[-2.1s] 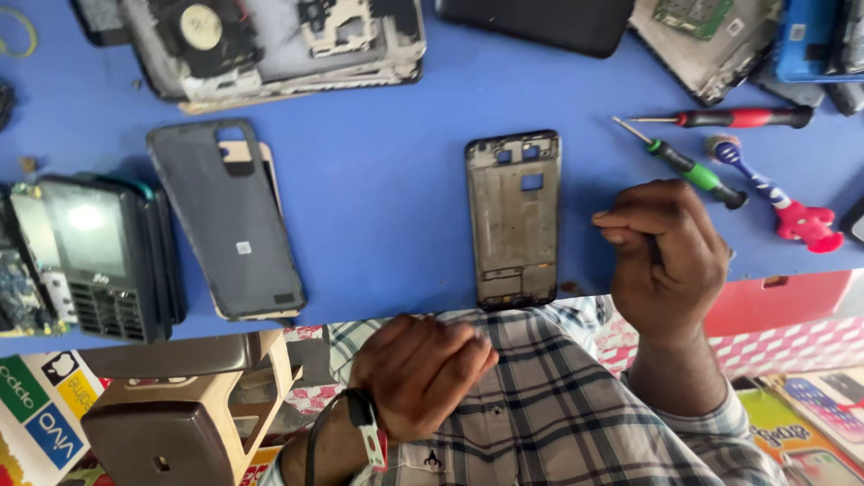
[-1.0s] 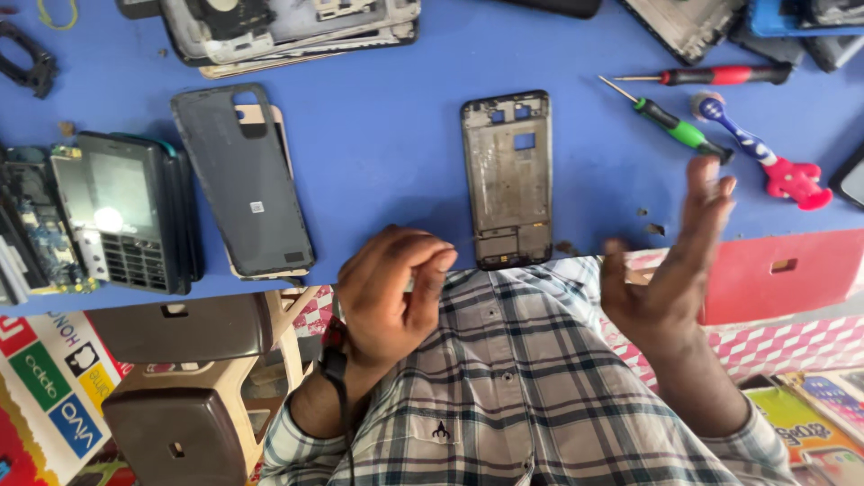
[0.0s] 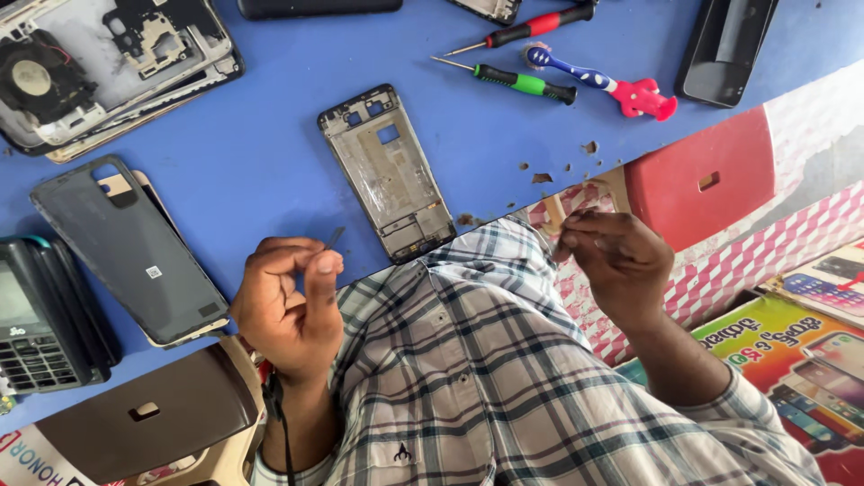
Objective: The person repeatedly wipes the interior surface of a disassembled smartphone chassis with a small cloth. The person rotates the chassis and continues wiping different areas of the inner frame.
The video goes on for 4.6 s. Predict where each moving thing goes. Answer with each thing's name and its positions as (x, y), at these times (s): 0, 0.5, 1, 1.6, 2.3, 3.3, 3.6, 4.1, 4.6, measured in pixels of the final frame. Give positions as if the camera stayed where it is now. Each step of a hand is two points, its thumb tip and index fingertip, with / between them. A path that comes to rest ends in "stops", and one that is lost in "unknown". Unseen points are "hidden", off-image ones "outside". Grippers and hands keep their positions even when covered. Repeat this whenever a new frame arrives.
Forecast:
small thin metal blade: (333, 239) (333, 229) (341, 235) hidden hidden (430, 159) hidden hidden hidden
left hand: (327, 248)/(316, 256) (323, 244)/(320, 250) (326, 251)/(328, 247) (405, 276)/(385, 278) (353, 256)/(331, 270) (414, 245)/(367, 168) (405, 224)/(375, 181) (404, 227)/(382, 229) (425, 226)/(351, 159)
right hand: (570, 239)/(575, 222) (484, 255)/(473, 248) (520, 145)/(520, 141) (513, 301)/(516, 269) (471, 161)/(467, 175) (433, 143)/(433, 136) (430, 161)/(417, 147) (435, 151)/(419, 155) (436, 180)/(426, 183)

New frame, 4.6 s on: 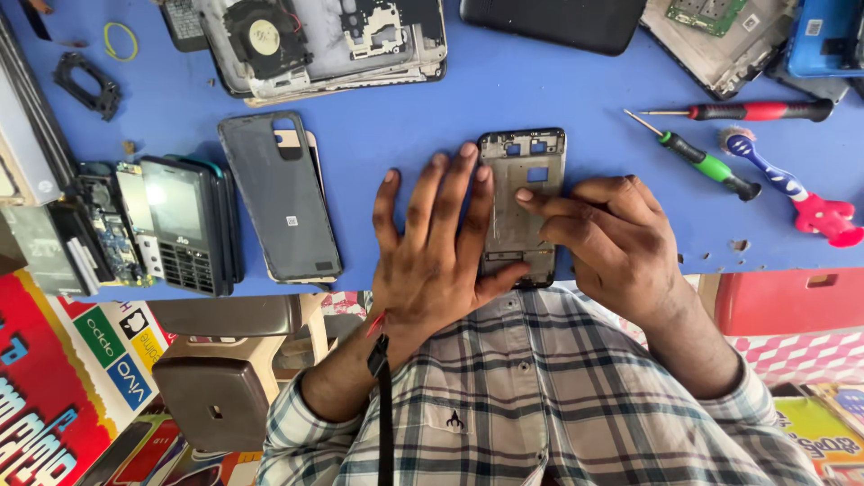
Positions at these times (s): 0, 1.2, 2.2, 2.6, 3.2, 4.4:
grey metal smartphone chassis: (521, 211) (521, 211) (491, 212) (499, 222) (531, 171) (518, 196)
left hand: (531, 263)/(484, 176) (430, 243)/(420, 247) (519, 281)/(454, 200) (487, 292)/(444, 186) (491, 255)/(452, 181) (521, 283)/(448, 218)
right hand: (561, 225)/(554, 228) (602, 212)/(609, 212) (618, 194)/(625, 179) (620, 197)/(621, 188) (663, 197)/(665, 186) (607, 198)/(627, 196)

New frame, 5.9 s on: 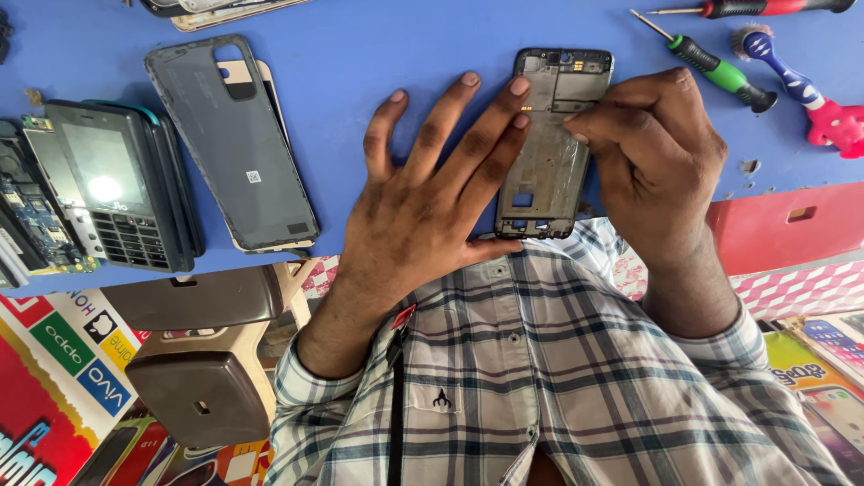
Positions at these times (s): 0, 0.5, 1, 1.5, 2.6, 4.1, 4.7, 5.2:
left hand: (514, 249)/(512, 124) (526, 254)/(501, 128) (520, 252)/(501, 130) (531, 251)/(501, 133) (535, 251)/(502, 141) (551, 236)/(502, 143) stops
right hand: (586, 119)/(582, 125) (588, 125)/(578, 120) (572, 131)/(590, 125) (580, 131)/(587, 125) (584, 128)/(581, 127) (574, 128)/(575, 119) stops

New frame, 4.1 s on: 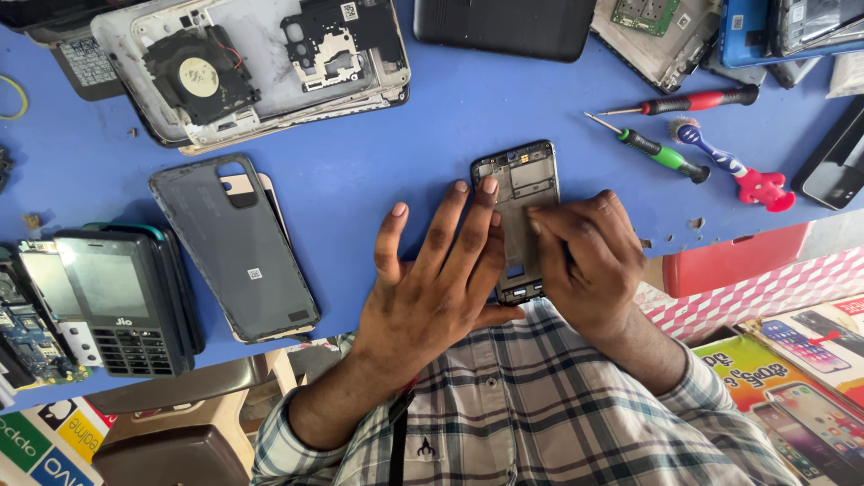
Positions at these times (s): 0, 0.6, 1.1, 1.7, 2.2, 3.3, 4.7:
small thin metal blade: (527, 211) (523, 212) (527, 211) (516, 216) (518, 221) (520, 229) (521, 236)
left hand: (534, 308)/(482, 229) (531, 308)/(481, 229) (531, 308)/(481, 234) (531, 311)/(483, 240) (522, 318)/(483, 237) (519, 319)/(489, 235) (514, 324)/(486, 238)
right hand: (543, 215)/(544, 211) (544, 213)/(543, 211) (546, 216)/(542, 213) (545, 218)/(538, 215) (554, 220)/(536, 217) (546, 226)/(537, 219) (544, 231)/(532, 229)

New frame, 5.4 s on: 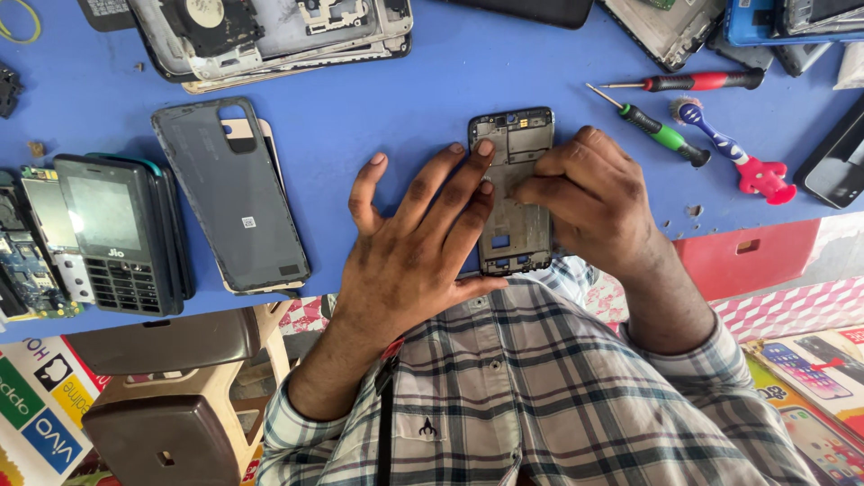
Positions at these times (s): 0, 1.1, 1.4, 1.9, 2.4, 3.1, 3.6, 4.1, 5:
small thin metal blade: (509, 196) (508, 187) (508, 185) (507, 181) (507, 185) (512, 191) (524, 183) stops
right hand: (538, 194)/(527, 185) (540, 191)/(524, 178) (540, 188)/(525, 177) (539, 189)/(525, 177) (541, 191)/(525, 177) (542, 192)/(529, 181) (554, 181)/(536, 175) stops

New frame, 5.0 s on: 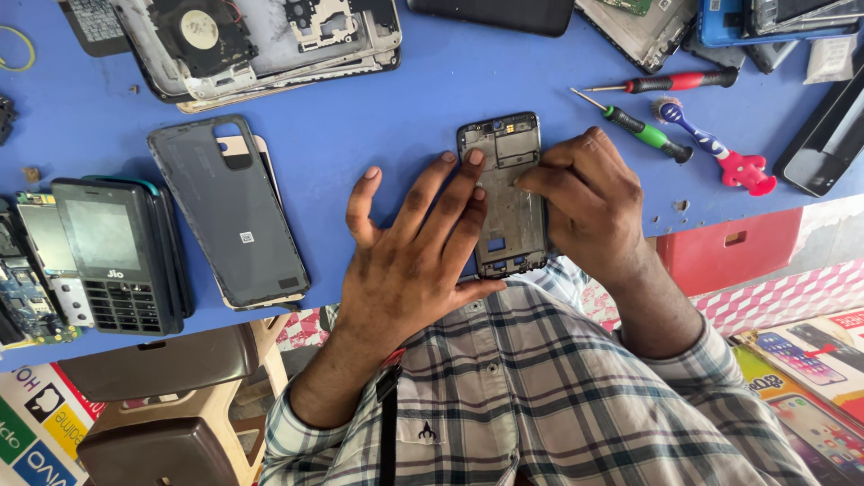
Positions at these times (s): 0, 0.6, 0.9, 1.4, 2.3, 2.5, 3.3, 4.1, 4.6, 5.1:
small thin metal blade: (514, 184) (515, 201) (516, 195) (522, 190) (520, 194) (519, 196) (520, 190) (522, 175) (523, 183) (522, 188)

